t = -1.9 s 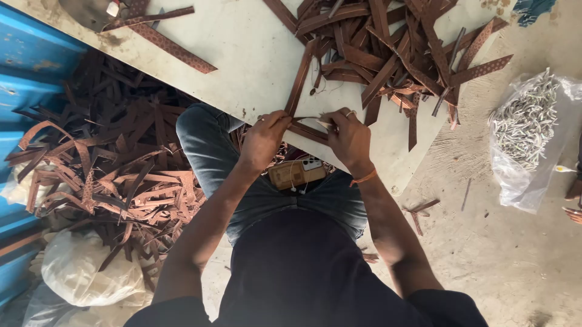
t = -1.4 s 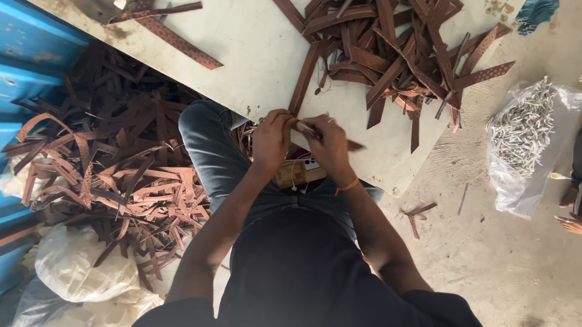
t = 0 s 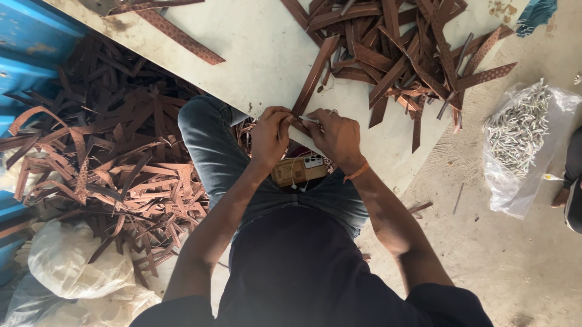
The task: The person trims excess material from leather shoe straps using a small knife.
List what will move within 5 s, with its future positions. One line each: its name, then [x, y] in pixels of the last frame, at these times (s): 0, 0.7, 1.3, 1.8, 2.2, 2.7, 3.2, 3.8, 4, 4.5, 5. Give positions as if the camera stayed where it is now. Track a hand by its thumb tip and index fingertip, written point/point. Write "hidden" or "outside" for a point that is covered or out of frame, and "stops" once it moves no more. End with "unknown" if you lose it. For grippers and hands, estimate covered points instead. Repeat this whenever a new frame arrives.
small metal knife: [310, 120] [307, 125] [308, 121] [301, 120] [302, 122] [300, 121] [299, 118] [311, 138] [311, 119] [311, 73] [273, 84]
brown V-shaped leather strap: [304, 98] [304, 99] [304, 96] [304, 97] [304, 96] [304, 97] [304, 97] [295, 103] [212, 157] hidden hidden
brown V-shaped leather strap: [301, 16] [301, 16] [301, 16] [301, 16] [301, 16] [301, 16] [301, 16] [301, 16] [301, 16] [301, 16] [268, 58]
left hand: [289, 117]/[291, 116] [288, 117]/[289, 118] [286, 118]/[287, 117] [283, 117]/[285, 117] [282, 121]/[282, 114] [279, 115]/[281, 115] [271, 112]/[274, 113] [233, 140]/[237, 143] [248, 144]/[236, 136] [281, 141]/[283, 143] [289, 144]/[289, 144]
right hand: [306, 120]/[312, 117] [305, 126]/[311, 120] [301, 123]/[310, 118] [298, 121]/[306, 119] [297, 125]/[305, 119] [295, 122]/[304, 119] [295, 120]/[306, 118] [298, 138]/[297, 126] [228, 180]/[207, 155] [303, 71]/[307, 55] [282, 88]/[283, 65]

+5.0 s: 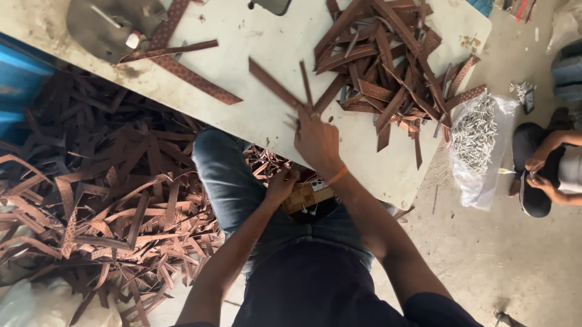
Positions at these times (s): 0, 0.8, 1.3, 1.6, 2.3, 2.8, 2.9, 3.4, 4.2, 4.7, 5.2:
small metal knife: [294, 121] [303, 157] [335, 146] [337, 139] [326, 155] [326, 154] [326, 153] [319, 152] stops
brown V-shaped leather strap: [291, 98] [279, 132] [307, 130] [311, 127] [322, 129] [324, 131] [324, 132] [322, 130] stops
left hand: [297, 173]/[296, 172] [265, 166]/[276, 164] [299, 153]/[295, 145] [304, 150]/[300, 144] [305, 144]/[303, 142] [310, 144]/[307, 146] [310, 144]/[307, 146] [310, 144]/[305, 146] [313, 149]/[311, 147] [305, 141]/[304, 141] [299, 139]/[299, 140]
right hand: [302, 124]/[303, 103] [312, 160]/[307, 145] [328, 145]/[330, 136] [337, 141]/[336, 131] [323, 162]/[328, 143] [324, 157]/[327, 149] [323, 156]/[326, 149] [321, 153]/[323, 149] [320, 150]/[325, 145] stops

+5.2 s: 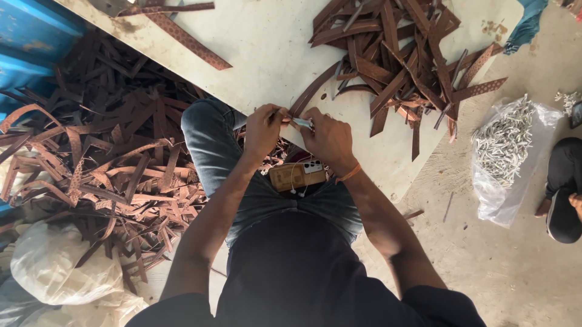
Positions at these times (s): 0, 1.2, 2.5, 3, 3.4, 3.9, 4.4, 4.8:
small metal knife: [303, 123] [296, 118] [306, 137] [360, 65] [406, 2] [387, 4] [334, 70] [328, 132]
brown V-shaped leather strap: [304, 99] [302, 96] [297, 110] hidden hidden hidden hidden hidden
brown V-shaped leather strap: hidden hidden hidden [342, 4] outside outside [315, 107] [312, 99]
left hand: [284, 111]/[285, 113] [279, 114]/[277, 113] [224, 136]/[234, 142] [275, 152]/[278, 152] [276, 152]/[278, 154] [281, 160]/[282, 155] [304, 151]/[303, 145] [296, 127]/[300, 117]
right hand: [298, 125]/[307, 118] [291, 120]/[302, 118] [298, 141]/[302, 128] [327, 76]/[333, 62] [403, 1]/outside [374, 9]/[382, 5] [322, 69]/[325, 60] [328, 130]/[328, 121]

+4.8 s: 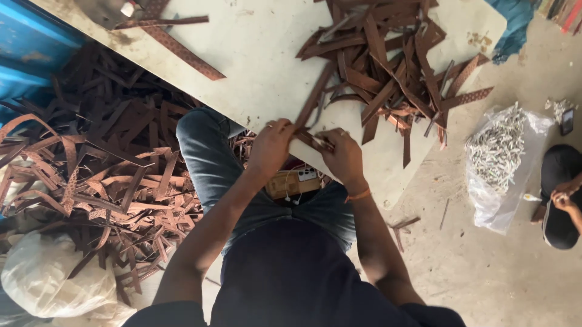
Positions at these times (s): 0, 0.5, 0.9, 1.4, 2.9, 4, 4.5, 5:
small metal knife: [323, 143] [324, 135] [315, 141] [311, 138] [308, 135] stops
right hand: [322, 140]/[322, 132] [321, 138]/[322, 131] [311, 139]/[315, 140] [310, 145]/[315, 132] [307, 139]/[310, 132] stops

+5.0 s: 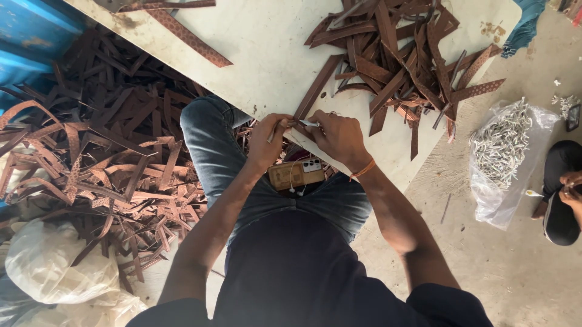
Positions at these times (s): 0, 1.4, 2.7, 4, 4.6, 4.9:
small metal knife: [309, 124] [304, 123] [301, 126] [303, 130] [311, 140] [315, 145]
brown V-shaped leather strap: [308, 100] [305, 97] [304, 98] [294, 102] [164, 148] hidden
brown V-shaped leather strap: [476, 90] [476, 90] [476, 90] [476, 90] [476, 90] [489, 85]
left hand: [286, 119]/[290, 116] [285, 122]/[287, 117] [282, 113]/[288, 116] [208, 127]/[217, 126] [276, 144]/[280, 144] [279, 151]/[284, 152]
right hand: [309, 127]/[313, 121] [302, 128]/[310, 120] [299, 132]/[308, 123] [300, 142]/[304, 120] [372, 100]/[379, 81] [458, 93]/[466, 82]

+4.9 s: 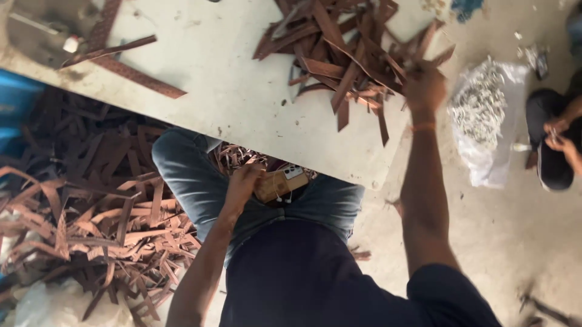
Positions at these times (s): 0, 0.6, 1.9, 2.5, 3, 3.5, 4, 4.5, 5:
small metal knife: [284, 157] [295, 166] [273, 141] [273, 137] [276, 134] [269, 134] [267, 136] stops
brown V-shaped leather strap: [438, 60] [257, 133] [263, 113] [265, 113] [263, 111] stops
left hand: [256, 169]/[261, 169] [257, 130]/[255, 127] [257, 135]/[258, 135] [259, 134]/[260, 134] [253, 132]/[253, 131] stops
right hand: [411, 75]/[415, 62] [286, 162]/[287, 156] [272, 146]/[275, 132] [269, 140]/[273, 133] [272, 137]/[275, 131] [272, 137]/[272, 130] [269, 137]/[271, 132] stops

